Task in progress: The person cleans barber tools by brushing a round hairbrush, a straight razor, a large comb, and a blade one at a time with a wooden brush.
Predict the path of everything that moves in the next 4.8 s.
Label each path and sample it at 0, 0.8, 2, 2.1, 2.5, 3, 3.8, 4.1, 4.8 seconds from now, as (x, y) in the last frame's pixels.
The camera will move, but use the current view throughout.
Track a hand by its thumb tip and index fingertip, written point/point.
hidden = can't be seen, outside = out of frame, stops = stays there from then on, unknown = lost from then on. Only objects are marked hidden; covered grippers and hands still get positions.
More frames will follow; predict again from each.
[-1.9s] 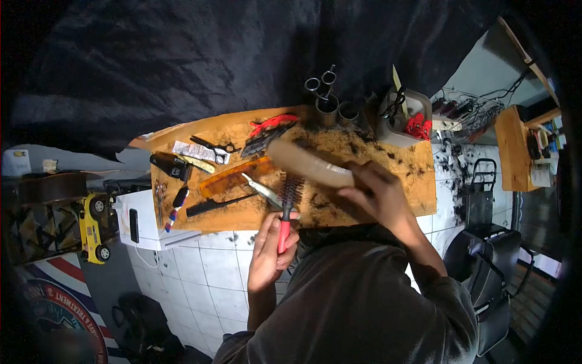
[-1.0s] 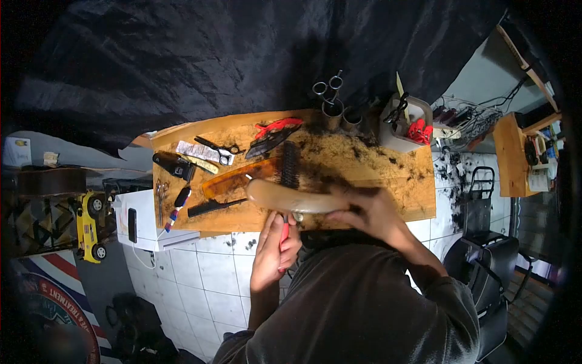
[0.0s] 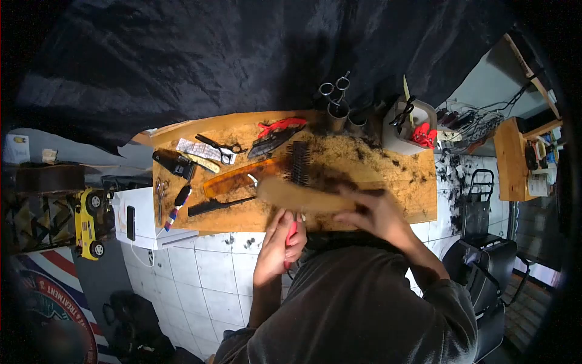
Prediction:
wooden cleaning brush: (307, 198) (355, 140) (311, 219) (329, 190) (314, 219) (314, 215) (345, 153) (306, 236) (340, 157)
round hairbrush with red handle: (297, 180) (288, 197) (301, 192) (306, 205) (307, 193) (301, 191) (306, 196) (303, 190) (315, 201)
left hand: (285, 213)/(299, 219) (288, 217)/(295, 217) (291, 210)/(299, 218) (296, 211)/(305, 219) (294, 209)/(309, 219) (290, 209)/(300, 217) (297, 212)/(310, 218) (294, 216)/(298, 212) (309, 221)/(314, 225)
right hand: (340, 222)/(343, 190) (364, 176)/(379, 166) (339, 231)/(354, 201) (352, 209)/(368, 189) (347, 225)/(360, 200) (345, 229)/(357, 201) (365, 177)/(380, 169) (337, 241)/(350, 211) (360, 187)/(380, 177)

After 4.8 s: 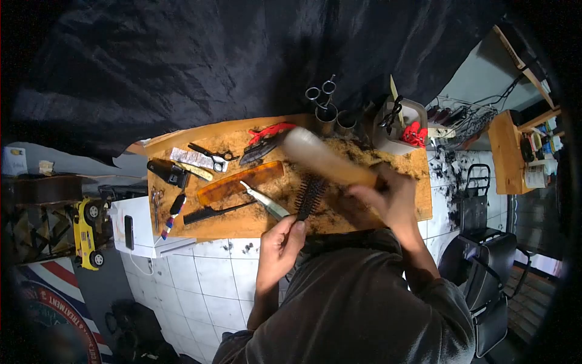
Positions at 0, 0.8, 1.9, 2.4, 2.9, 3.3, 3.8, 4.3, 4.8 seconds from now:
wooden cleaning brush: (329, 161) (311, 211) (297, 221) (299, 223) (306, 221) (352, 177) (392, 174) (368, 148) (295, 159)
round hairbrush with red handle: (306, 206) (307, 188) (301, 196) (302, 195) (303, 195) (320, 212) (331, 205) (301, 219) (257, 225)
left hand: (301, 226)/(306, 229) (303, 220)/(307, 220) (293, 226)/(300, 220) (286, 222)/(298, 216) (293, 221)/(305, 218) (312, 221)/(328, 213) (322, 232)/(332, 224) (292, 242)/(304, 240) (250, 251)/(256, 252)
right hand: (349, 190)/(370, 180) (343, 220)/(355, 200) (331, 229)/(346, 202) (332, 235)/(345, 206) (341, 232)/(355, 207) (369, 214)/(382, 202) (393, 208)/(405, 203) (376, 181)/(391, 176) (313, 198)/(334, 187)

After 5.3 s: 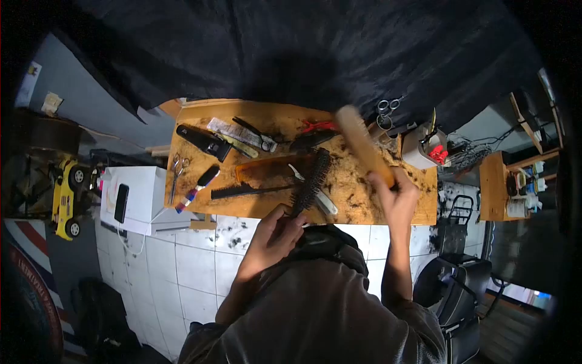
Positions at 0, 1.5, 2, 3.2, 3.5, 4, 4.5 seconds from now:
wooden cleaning brush: (364, 147) (333, 197) (362, 198) (385, 164) (381, 175) (395, 166) (403, 161)
round hairbrush with red handle: (305, 195) (318, 207) (370, 183) (368, 175) (358, 178) (367, 177) (367, 167)
left hand: (302, 220)/(300, 227) (312, 224)/(311, 221) (342, 208)/(349, 215) (358, 185)/(358, 191) (356, 182)/(361, 189) (358, 184)/(363, 194) (359, 182)/(362, 188)
right hand: (369, 176)/(383, 178) (346, 224)/(360, 206) (375, 222)/(387, 206) (396, 188)/(406, 178) (396, 200)/(404, 184) (402, 194)/(409, 181) (404, 189)/(414, 178)

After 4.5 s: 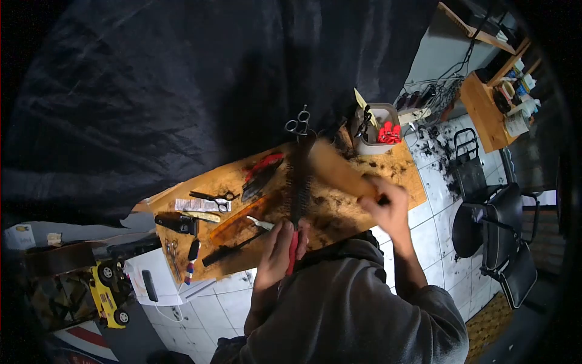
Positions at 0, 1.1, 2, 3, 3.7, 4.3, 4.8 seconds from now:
wooden cleaning brush: (342, 171) (323, 188) (333, 169) (326, 208) (410, 106) (411, 102) (413, 99)
round hairbrush with red handle: (297, 204) (290, 208) (299, 209) (318, 188) (318, 177) (311, 117) (314, 128)
left hand: (293, 224)/(301, 226) (294, 225)/(292, 223) (289, 226)/(301, 233) (295, 228)/(310, 235) (329, 203)/(331, 194) (336, 131)/(330, 119) (336, 132)/(331, 119)
right hand: (353, 203)/(364, 182) (346, 215)/(352, 194) (353, 194)/(365, 175) (349, 221)/(357, 197) (404, 137)/(418, 133) (403, 137)/(410, 126) (403, 135)/(411, 125)

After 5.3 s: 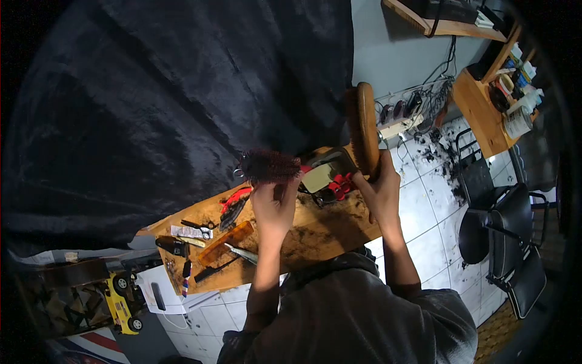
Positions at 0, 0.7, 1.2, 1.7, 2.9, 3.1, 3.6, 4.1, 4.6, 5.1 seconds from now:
wooden cleaning brush: (366, 129) (368, 132) (366, 132) (376, 137) (245, 240) (245, 242) (241, 255) (232, 263) (251, 264) (240, 272)
round hairbrush with red handle: (278, 168) (303, 153) stops
pale straight razor: (246, 255) (246, 255) (246, 255) (246, 255) (246, 255) (246, 255) (246, 255) (253, 268) (269, 247) (259, 243)
left hand: (293, 176)/(291, 166) (304, 170)/(304, 173) (306, 178)/(283, 159) (314, 208)/(279, 188) (218, 271)/(208, 256) (215, 269)/(206, 255) (200, 260)/(201, 248) (238, 270)/(253, 265) (245, 260)/(256, 256) (238, 251)/(249, 250)
right hand: (358, 171)/(371, 157) (357, 171)/(364, 159) (357, 174)/(359, 159) (358, 171)/(363, 164) (262, 269)/(267, 255) (259, 269)/(265, 254) (251, 281)/(253, 270) (256, 281)/(255, 261) (267, 283)/(275, 265) (258, 285)/(262, 269)

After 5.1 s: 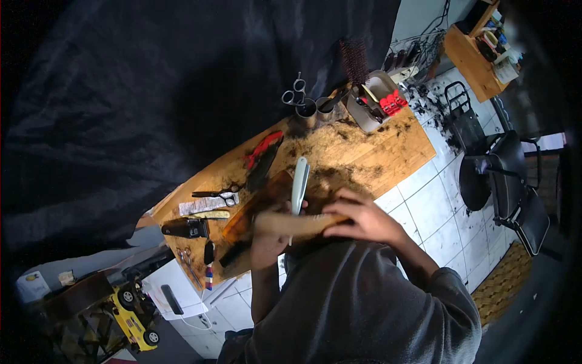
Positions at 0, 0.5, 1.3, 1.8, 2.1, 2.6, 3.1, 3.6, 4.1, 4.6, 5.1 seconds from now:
wooden cleaning brush: (300, 225) (294, 246) (331, 152) (333, 163) (311, 231) (312, 225) (319, 218) (326, 190) (341, 175) (344, 160) (344, 135)
pale straight razor: (297, 196) (292, 192) (295, 208) (302, 211) (293, 197) (292, 197) (293, 197) (293, 199) (296, 203) (301, 203) (297, 206)
left hand: (286, 203)/(297, 201) (277, 202)/(294, 196) (290, 219)/(298, 203) (294, 225)/(306, 218) (286, 208)/(295, 196) (283, 209)/(293, 196) (279, 212)/(294, 200) (283, 210)/(295, 196) (287, 216)/(296, 200) (290, 216)/(301, 203) (287, 220)/(302, 199)
right hand: (329, 235)/(328, 213) (330, 248)/(324, 223) (346, 182)/(353, 163) (341, 193)/(351, 173) (333, 246)/(329, 223) (330, 248)/(334, 226) (335, 235)/(342, 218) (334, 215)/(340, 198) (348, 201)/(354, 187) (346, 186)/(357, 177) (344, 170)/(355, 161)

